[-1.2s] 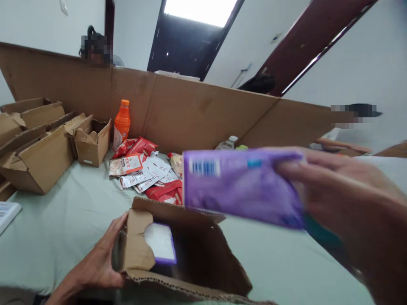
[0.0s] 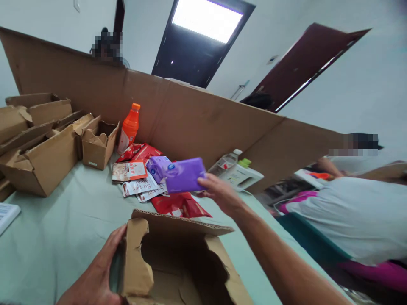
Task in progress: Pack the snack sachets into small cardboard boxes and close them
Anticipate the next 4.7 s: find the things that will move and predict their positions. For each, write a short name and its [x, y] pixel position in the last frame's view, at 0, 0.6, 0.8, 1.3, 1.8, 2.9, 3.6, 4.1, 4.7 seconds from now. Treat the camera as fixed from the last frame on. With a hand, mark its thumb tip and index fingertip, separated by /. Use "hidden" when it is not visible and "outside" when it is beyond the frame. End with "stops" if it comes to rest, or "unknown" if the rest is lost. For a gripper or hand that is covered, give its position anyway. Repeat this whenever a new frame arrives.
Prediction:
brown cardboard box with taped flap: [178, 264] [192, 255] [212, 251] outside outside outside stops
purple tissue pack: [185, 175] [182, 185] [182, 185] [182, 185] [182, 185] hidden hidden hidden hidden
left hand: outside/[128, 225] [137, 296]/[126, 222] [127, 279]/[116, 216] [114, 257]/[112, 229] [116, 259]/[115, 242] unknown
right hand: [195, 179]/[193, 180] [220, 245]/[204, 238] [230, 260]/[194, 237] [208, 262]/[187, 246] [190, 251]/[185, 240] [178, 252]/[177, 239] [178, 260]/[175, 244] [175, 257]/[173, 241] [178, 257]/[176, 243]

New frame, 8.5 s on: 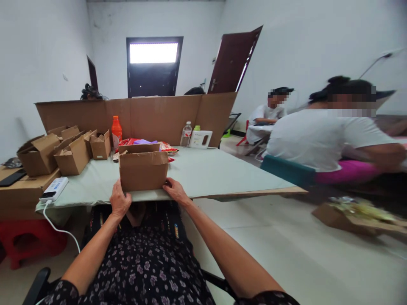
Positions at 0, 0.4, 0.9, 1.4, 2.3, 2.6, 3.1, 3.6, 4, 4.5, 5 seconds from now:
brown cardboard box with taped flap: [143, 169] [143, 169] [145, 158] [144, 154] [146, 161] [147, 162] [147, 161] [147, 164] [145, 165] stops
purple tissue pack: hidden hidden [151, 145] [151, 145] [151, 145] [151, 145] [151, 145] [152, 146] [150, 144] [142, 134] [133, 163]

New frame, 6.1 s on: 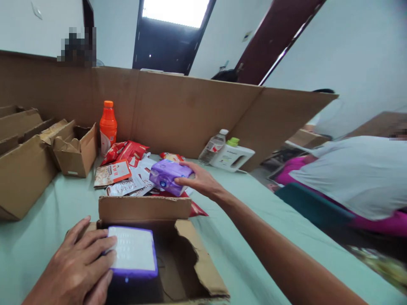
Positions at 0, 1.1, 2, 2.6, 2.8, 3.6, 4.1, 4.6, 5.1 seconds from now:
brown cardboard box with taped flap: [156, 256] [158, 287] [154, 278] [153, 286] [152, 284] [153, 274] [158, 268] [156, 255] [151, 260]
purple tissue pack: [171, 177] [226, 277] [192, 258] [181, 269] [184, 264] [174, 254] [174, 254] hidden hidden
left hand: [104, 266]/[123, 261] [105, 264]/[110, 273] stops
right hand: [173, 179]/[175, 163] [245, 280]/[236, 228] [175, 236]/[190, 223] [181, 275]/[175, 233] [198, 278]/[177, 234] [236, 251]/[216, 228] [210, 226]/[194, 203] [207, 301]/[179, 242] [191, 298]/[156, 238]

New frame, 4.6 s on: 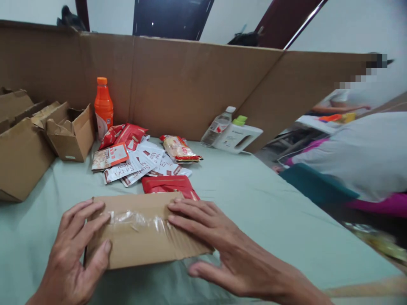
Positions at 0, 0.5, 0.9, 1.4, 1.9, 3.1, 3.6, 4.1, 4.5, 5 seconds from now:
brown cardboard box with taped flap: [145, 230] [139, 234] [217, 280] [302, 191] hidden [267, 162] stops
small open cardboard box: [70, 134] [70, 134] [70, 134] [70, 134] [70, 134] [73, 139] [62, 168] [88, 197] [120, 233] [136, 247]
large red snack bag: [169, 186] [169, 186] [169, 186] [169, 186] [169, 186] [165, 196] [166, 196] [167, 194] [195, 182] [100, 206]
left hand: [101, 235]/[108, 212] [97, 240]/[110, 224] [153, 268]/[166, 243] [151, 228]/[162, 213] [153, 230]/[160, 212] [79, 140]/[72, 125] [37, 156]/[35, 160] unknown
right hand: [192, 268]/[169, 218] [179, 266]/[148, 216] outside/[225, 267] [337, 205]/[339, 199] unknown

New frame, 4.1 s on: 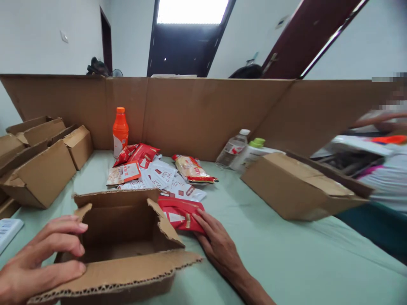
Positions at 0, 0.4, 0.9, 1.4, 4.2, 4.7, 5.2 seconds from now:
small open cardboard box: [104, 208] [132, 247] [148, 263] [155, 260] hidden [156, 269] [150, 258]
large red snack bag: [181, 214] [209, 202] [118, 211] [142, 247] hidden [131, 257] [131, 257]
white sachet with brown label: hidden hidden hidden hidden [184, 270] [148, 218] [142, 225]
right hand: [198, 230]/[190, 214] [232, 205]/[225, 205] [154, 211]/[157, 222] [172, 232]/[181, 251] [213, 272]/[181, 265] [186, 235]/[156, 237] [169, 228]/[155, 234]

